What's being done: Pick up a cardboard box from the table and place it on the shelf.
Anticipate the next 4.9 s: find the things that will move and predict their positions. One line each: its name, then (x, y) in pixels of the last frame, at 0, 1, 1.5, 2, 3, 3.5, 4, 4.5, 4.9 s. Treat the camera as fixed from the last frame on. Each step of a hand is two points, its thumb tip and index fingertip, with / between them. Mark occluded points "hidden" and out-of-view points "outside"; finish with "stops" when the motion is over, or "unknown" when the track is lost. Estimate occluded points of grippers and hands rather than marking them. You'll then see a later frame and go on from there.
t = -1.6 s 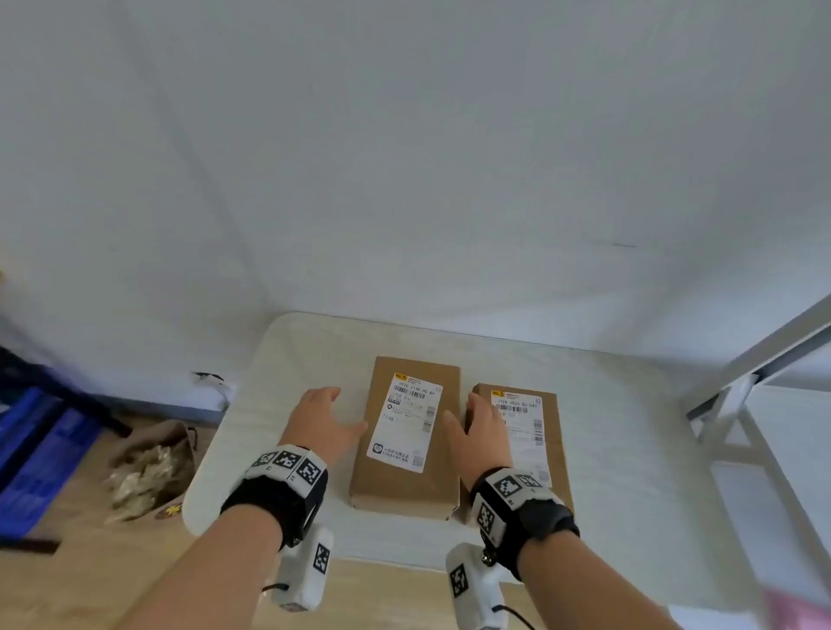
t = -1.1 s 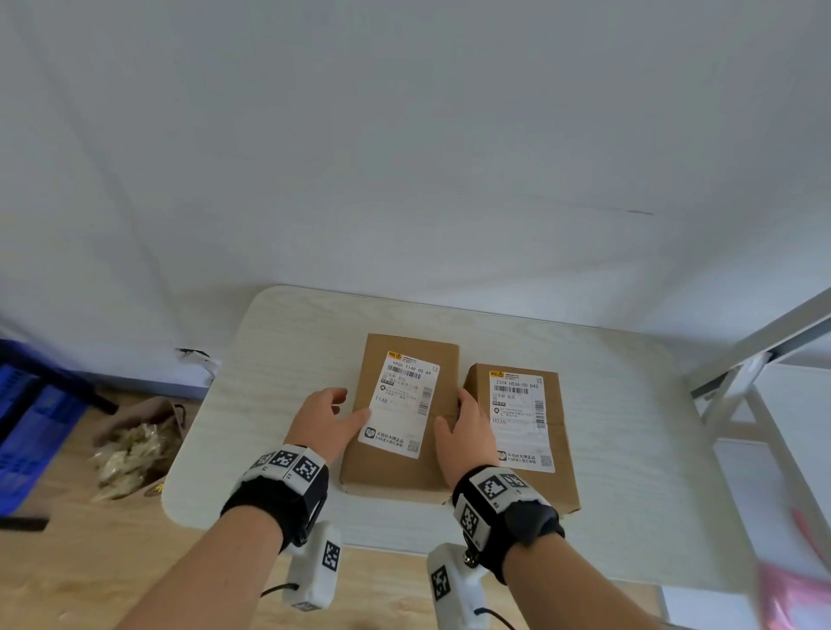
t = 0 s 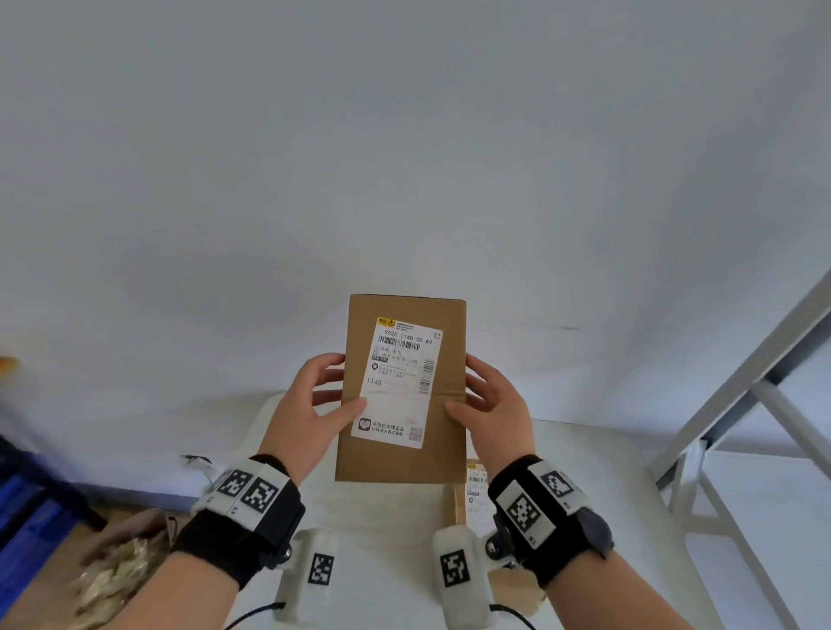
wide cardboard box with tilted label: (403, 388) (517, 393) hidden hidden hidden hidden hidden outside outside
left hand: (365, 396)/(348, 356) (410, 419)/(372, 297) unknown
right hand: (451, 407)/(456, 355) (618, 449)/(688, 318) unknown

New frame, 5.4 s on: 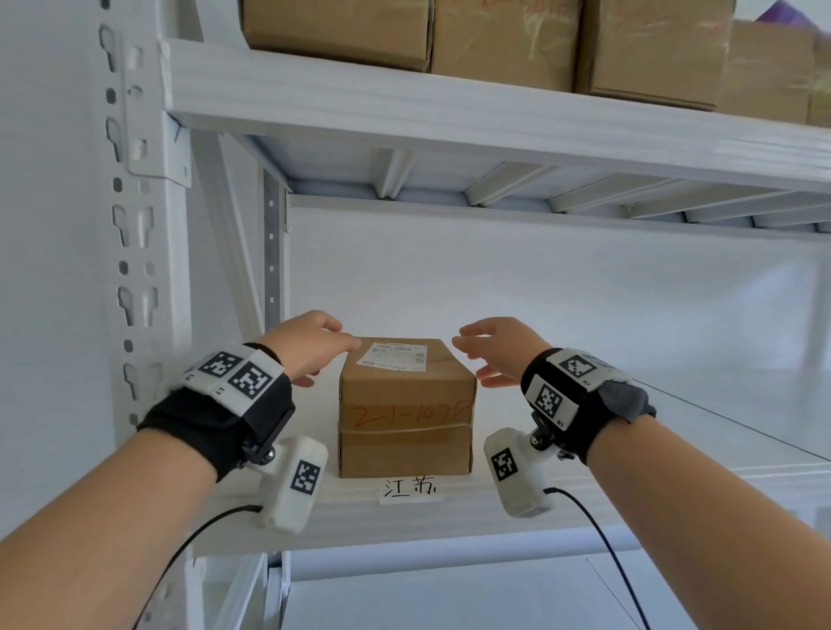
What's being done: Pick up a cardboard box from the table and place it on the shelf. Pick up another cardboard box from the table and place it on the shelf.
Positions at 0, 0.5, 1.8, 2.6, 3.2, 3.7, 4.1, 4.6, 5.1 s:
left hand: (358, 338)/(342, 328) (369, 360)/(353, 290) unknown
right hand: (453, 337)/(458, 333) (453, 358)/(446, 313) outside outside outside/(28, 481) outside/(63, 582) outside outside outside/(49, 628)

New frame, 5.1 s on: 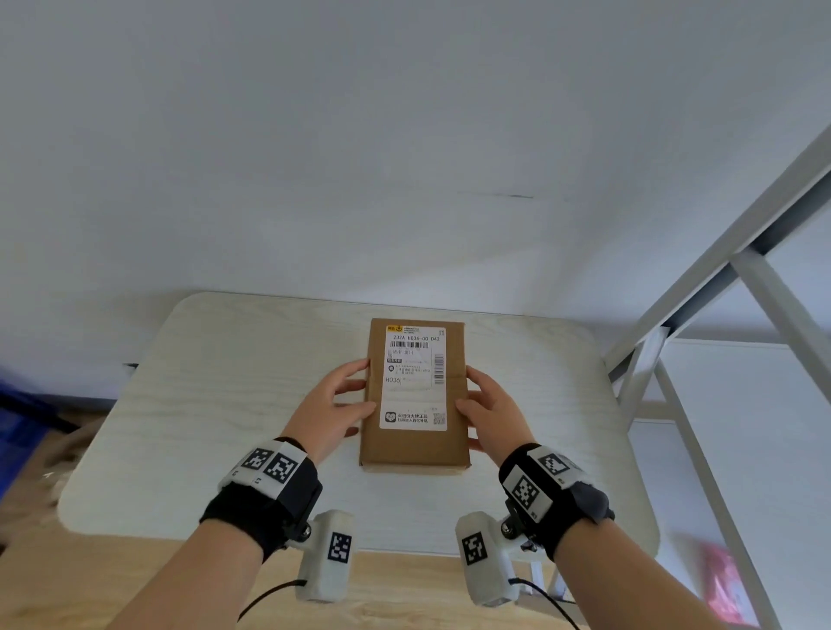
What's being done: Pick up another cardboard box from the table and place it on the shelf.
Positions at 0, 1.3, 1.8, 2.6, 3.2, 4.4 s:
narrow cardboard box with shipping label: (415, 395) hidden hidden hidden hidden outside

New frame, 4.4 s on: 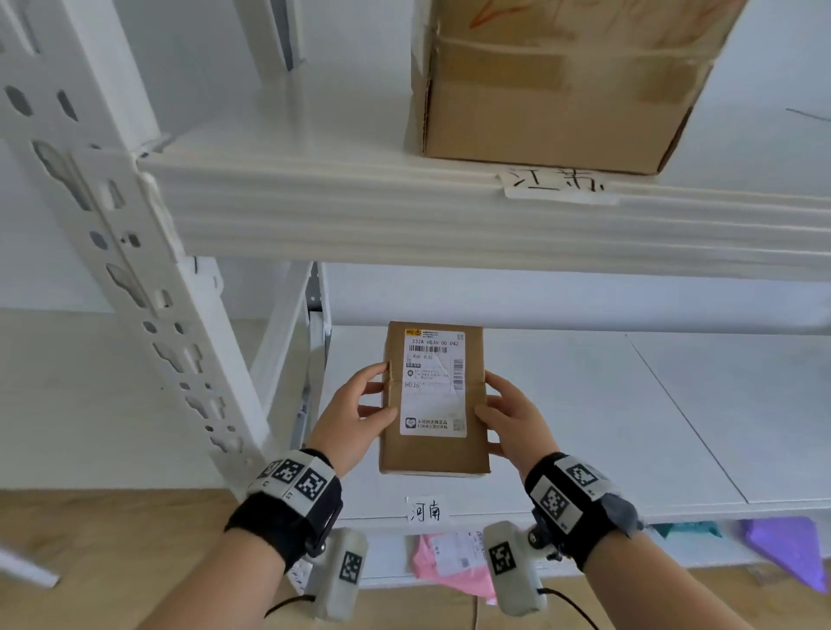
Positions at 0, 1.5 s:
narrow cardboard box with shipping label: (435, 397) (425, 426)
left hand: (396, 406)/(391, 362) (397, 418)/(387, 392)
right hand: (482, 412)/(471, 374) (460, 422)/(454, 399)

